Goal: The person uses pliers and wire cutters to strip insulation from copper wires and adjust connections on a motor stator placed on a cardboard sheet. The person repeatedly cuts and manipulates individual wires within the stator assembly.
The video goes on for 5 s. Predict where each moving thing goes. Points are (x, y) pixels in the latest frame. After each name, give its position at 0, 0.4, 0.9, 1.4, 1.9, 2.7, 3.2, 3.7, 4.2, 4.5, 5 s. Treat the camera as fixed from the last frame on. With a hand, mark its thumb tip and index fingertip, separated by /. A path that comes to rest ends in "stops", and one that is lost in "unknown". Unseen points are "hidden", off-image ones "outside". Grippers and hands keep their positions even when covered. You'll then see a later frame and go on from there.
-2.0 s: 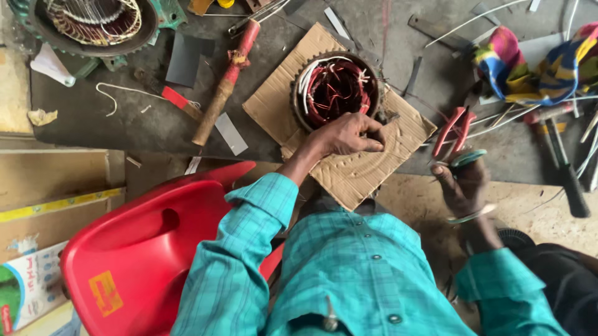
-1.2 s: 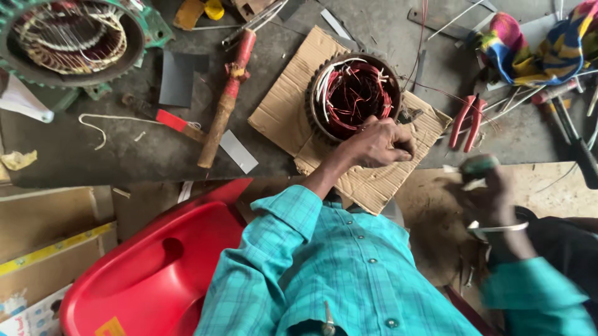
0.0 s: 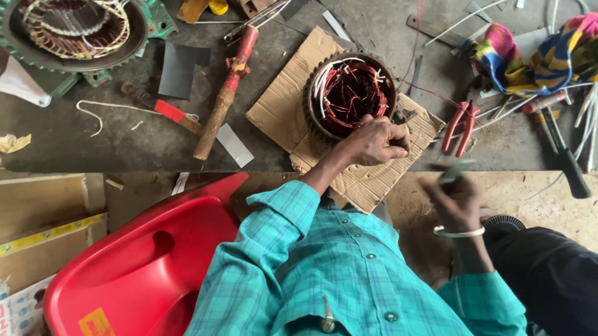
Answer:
green-handled scissors: (450, 174) (448, 163) (453, 164) (409, 160) (420, 164) (432, 164) (462, 175) (465, 180) (418, 167) (449, 162) (422, 151)
right hand: (419, 180)/(433, 160) (428, 162)/(434, 160) (419, 180)/(442, 158) (409, 176)/(429, 152) (427, 157)/(413, 170) (410, 177)/(432, 157) (445, 165)/(450, 165) (442, 178)/(458, 167) (408, 178)/(428, 152) (427, 163)/(445, 150) (407, 167)/(425, 159)

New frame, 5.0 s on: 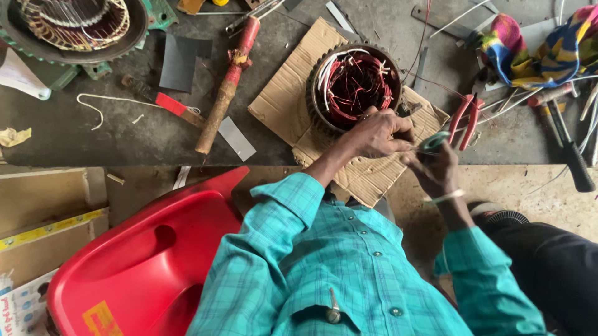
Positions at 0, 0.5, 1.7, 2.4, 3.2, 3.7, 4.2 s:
green-handled scissors: (428, 146) (436, 164) (413, 182) (440, 150) (427, 159) (429, 182) (475, 149)
right hand: (413, 162)/(431, 153) (434, 167)/(442, 151) (393, 188)/(407, 156) (431, 150)/(432, 154) (432, 160)/(445, 148) (414, 179)/(447, 150) (447, 160)/(460, 141)

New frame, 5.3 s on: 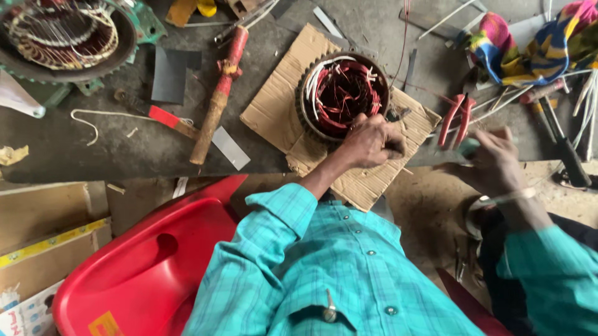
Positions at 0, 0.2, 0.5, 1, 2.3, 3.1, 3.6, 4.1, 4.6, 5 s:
green-handled scissors: (466, 149) (420, 153) (453, 164) (429, 144) (420, 139) (413, 158) (434, 172) (458, 177) (409, 157) (406, 161)
left hand: (399, 161)/(399, 156) (398, 159)/(401, 153) (405, 154)/(403, 149) (411, 146)/(408, 140) (404, 154)/(405, 147) (401, 157)/(401, 149) (404, 156)/(402, 149) (403, 156)/(402, 150) stops
right hand: (429, 170)/(444, 145) (416, 169)/(428, 148) (430, 161)/(454, 148) (413, 146)/(421, 131) (410, 161)/(423, 145) (424, 161)/(427, 148) (438, 154)/(431, 163) (454, 155)/(446, 161) (412, 168)/(425, 150) (420, 170)/(427, 155)

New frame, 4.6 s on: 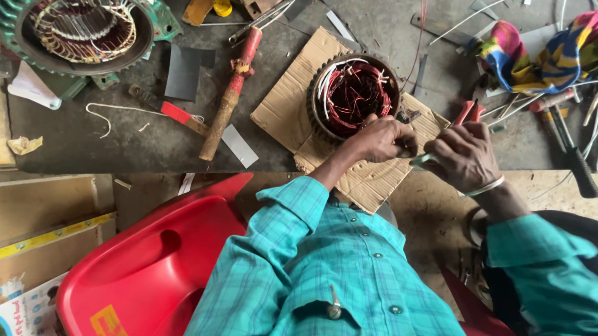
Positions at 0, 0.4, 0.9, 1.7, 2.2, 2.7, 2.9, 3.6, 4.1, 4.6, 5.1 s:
green-handled scissors: (422, 161) (419, 164) (417, 171) (456, 172) (434, 154) (433, 148) (490, 151) (474, 160) (526, 171) (419, 176) (523, 203)
left hand: (411, 161)/(414, 155) (411, 161)/(414, 155) (409, 151)/(412, 149) (414, 151)/(412, 146) (416, 145)/(415, 142) (414, 148)/(416, 143) (414, 152)/(414, 144) (411, 156)/(413, 149) (417, 148)/(416, 144) (395, 156)/(400, 154) (426, 142)/(436, 135)
right hand: (425, 171)/(438, 154) (432, 174)/(441, 159) (432, 154)/(426, 164) (440, 167)/(460, 155) (417, 164)/(424, 135) (432, 147)/(435, 150) (455, 146)/(463, 144) (445, 171)/(460, 145) (489, 179)/(511, 176) (416, 157)/(405, 167) (500, 188)/(497, 184)

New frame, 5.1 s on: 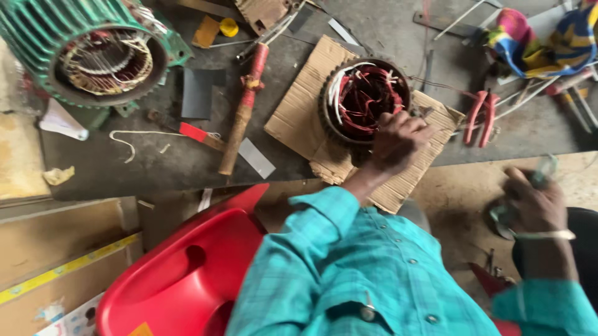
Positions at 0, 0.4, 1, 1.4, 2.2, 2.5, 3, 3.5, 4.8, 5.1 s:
green-handled scissors: (528, 187) (481, 214) (453, 192) (399, 139) (429, 150) (435, 156) (404, 161) (394, 146) (410, 166) (433, 154)
small motor stator with red copper windings: (364, 100) (367, 106) (397, 104) (376, 95) (352, 101) (347, 105) (350, 99) stops
left hand: (423, 134)/(432, 126) (425, 136)/(431, 128) (380, 143)/(391, 135) (378, 138)/(384, 133) (381, 145)/(386, 141) (378, 149)/(385, 143) (377, 149)/(383, 144) (378, 149)/(383, 143) stops
right hand: (504, 173)/(500, 170) (480, 208)/(475, 204) (445, 191)/(444, 185) (379, 148)/(396, 139) (402, 154)/(415, 150) (401, 162)/(417, 155) (390, 171)/(407, 152) (387, 165)/(399, 148) (409, 148)/(410, 157) (407, 152)/(414, 152)

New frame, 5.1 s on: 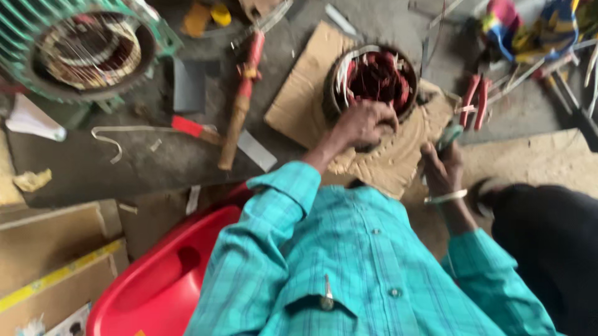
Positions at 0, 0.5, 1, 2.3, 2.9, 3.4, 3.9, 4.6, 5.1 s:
green-handled scissors: (443, 145) (399, 126) (402, 143) (414, 165) (444, 140) (436, 146) (412, 108) (452, 144) (423, 106)
left hand: (393, 138)/(397, 132) (384, 137)/(393, 128) (384, 137)/(391, 132) (386, 133)/(390, 128) (387, 136)/(392, 131) (388, 135)/(391, 126) (390, 134)/(393, 127) (387, 135)/(392, 128) (382, 132)/(389, 125)
right hand: (417, 144)/(423, 144) (401, 158)/(416, 131) (411, 148)/(405, 131) (427, 135)/(418, 148) (417, 152)/(437, 142) (417, 145)/(428, 138) (403, 116)/(413, 105) (415, 147)/(438, 140) (397, 120)/(418, 115)

